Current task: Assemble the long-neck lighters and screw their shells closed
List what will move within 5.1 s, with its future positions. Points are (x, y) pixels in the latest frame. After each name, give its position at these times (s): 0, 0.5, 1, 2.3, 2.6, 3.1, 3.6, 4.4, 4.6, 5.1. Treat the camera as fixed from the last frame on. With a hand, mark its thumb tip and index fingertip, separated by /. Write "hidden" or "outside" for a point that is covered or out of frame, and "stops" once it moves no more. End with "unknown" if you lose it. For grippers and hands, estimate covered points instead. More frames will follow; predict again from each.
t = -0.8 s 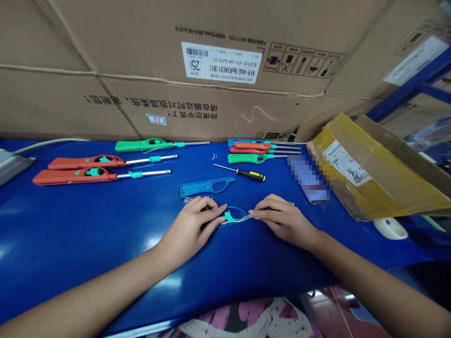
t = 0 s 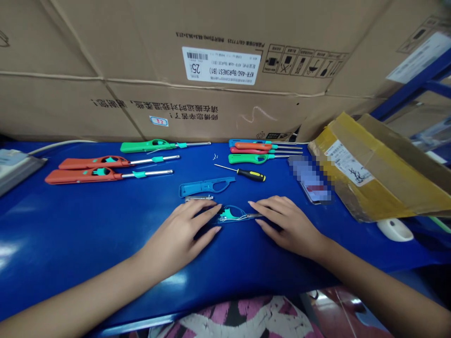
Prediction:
clear lighter fuel tank: (199, 198) (199, 198) (199, 201) (211, 214) (207, 215) (202, 214) (207, 212) (202, 210) (199, 205) (204, 205)
open blue long-neck lighter body: (236, 215) (233, 216) (230, 220) (230, 213) (227, 215) stops
left hand: (217, 228)/(225, 207) (203, 242)/(218, 220) (198, 204)/(204, 199) (211, 220)/(219, 214) (211, 221)/(216, 215) (207, 215)/(212, 210) (205, 215)/(216, 208) (207, 211)/(211, 206) (205, 200)/(209, 201) (209, 206)/(210, 203)
right hand: (260, 220)/(248, 206) (247, 214)/(244, 215) (230, 221)/(226, 220) (236, 223)/(232, 220) (226, 220)/(225, 222) (224, 219)/(221, 219) (224, 221)/(221, 223) (225, 215)/(221, 215) (225, 213)/(221, 217) (228, 216)/(210, 198)

